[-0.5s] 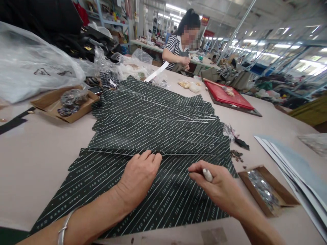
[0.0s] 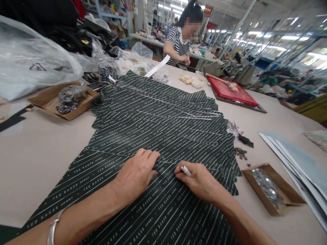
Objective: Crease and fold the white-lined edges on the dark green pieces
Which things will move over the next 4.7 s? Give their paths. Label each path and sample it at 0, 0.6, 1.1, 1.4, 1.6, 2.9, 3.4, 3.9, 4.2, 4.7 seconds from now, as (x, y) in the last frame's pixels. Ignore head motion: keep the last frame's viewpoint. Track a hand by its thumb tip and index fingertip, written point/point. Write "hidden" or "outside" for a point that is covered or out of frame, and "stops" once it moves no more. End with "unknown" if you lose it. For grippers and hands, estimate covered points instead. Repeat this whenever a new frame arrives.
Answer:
white-handled hand tool: (186, 171) (188, 162) (180, 152) (177, 151) (177, 151) (172, 173) (187, 180) (206, 190) (221, 197) (209, 191)
dark green striped fabric piece with white-lined edge: (143, 201) (147, 206) (142, 208) (138, 214) (135, 217) hidden (214, 207) (149, 218) (146, 224) (153, 233)
left hand: (151, 169)/(159, 158) (150, 170)/(157, 160) (151, 174)/(152, 181) (156, 187)/(156, 197) (163, 205)/(161, 214) unknown
right hand: (179, 175)/(178, 178) (180, 167)/(178, 170) (178, 161)/(176, 164) (180, 162)/(175, 164) (179, 162)/(175, 164) (179, 189)/(175, 190) unknown

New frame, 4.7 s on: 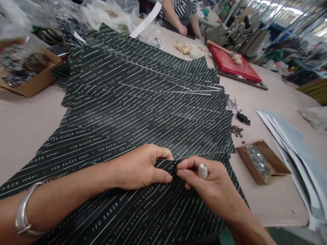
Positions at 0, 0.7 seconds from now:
white-handled hand tool: (203, 171) (208, 190)
left hand: (172, 179)/(170, 171) (173, 178)/(171, 182)
right hand: (179, 171)/(177, 174) (187, 177)/(186, 170)

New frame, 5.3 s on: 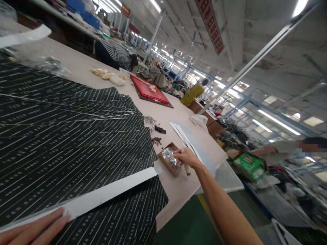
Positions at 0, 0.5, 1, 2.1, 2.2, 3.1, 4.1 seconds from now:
white-handled hand tool: (187, 168) (185, 165) (172, 167) (83, 195) (82, 195) (83, 187) (74, 199)
dark green striped fabric piece with white-lined edge: hidden hidden (44, 223) (12, 243) (12, 244) (12, 243) (17, 241)
small silver metal washer: hidden (174, 154) (159, 155) (63, 217) (64, 218) hidden hidden
right hand: (171, 155)/(172, 155) (174, 154)/(174, 155) (156, 155)/(159, 157) (74, 208)/(66, 221) (74, 208)/(66, 221) (44, 197)/(46, 204) (96, 159)/(90, 158)

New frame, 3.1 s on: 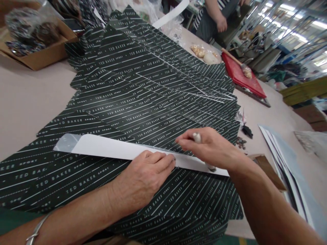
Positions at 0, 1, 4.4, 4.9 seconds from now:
white-handled hand tool: (203, 151) (201, 158) hidden hidden
dark green striped fabric piece with white-lined edge: (156, 156) (159, 156) hidden outside
right hand: (179, 142)/(177, 147) (227, 135)/(224, 132) outside (288, 170)/(291, 169)

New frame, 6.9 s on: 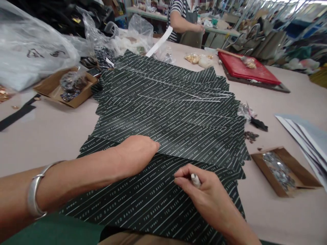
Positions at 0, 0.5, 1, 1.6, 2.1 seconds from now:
white-handled hand tool: (196, 180) (192, 176) (190, 176) (189, 188) (193, 212)
dark green striped fabric piece with white-lined edge: (153, 191) (143, 203) (144, 204) (153, 204) (161, 201)
left hand: (146, 153)/(152, 157) (164, 178)/(162, 171) (163, 180)/(161, 176) (165, 176)/(166, 181) (166, 183)/(164, 193)
right hand: (177, 179)/(176, 185) (173, 176)/(172, 181) (172, 175)/(171, 180) (177, 178)/(172, 176) (183, 188)/(175, 190)

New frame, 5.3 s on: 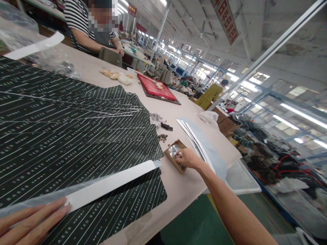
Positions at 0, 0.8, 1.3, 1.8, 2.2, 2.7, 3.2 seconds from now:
white-handled hand tool: (180, 156) (196, 167) (157, 169) (108, 182) (94, 192) (84, 197) (86, 191)
dark green striped fabric piece with white-lined edge: hidden hidden outside outside outside (6, 232) (6, 233)
small silver metal washer: hidden (180, 153) (141, 165) (85, 191) (66, 202) (62, 209) (66, 208)
right hand: (175, 161)/(177, 159) (180, 155)/(179, 155) (136, 168)/(142, 162) (80, 191)/(89, 186) (67, 202)/(64, 205) (72, 204)/(60, 212) (74, 201)/(70, 208)

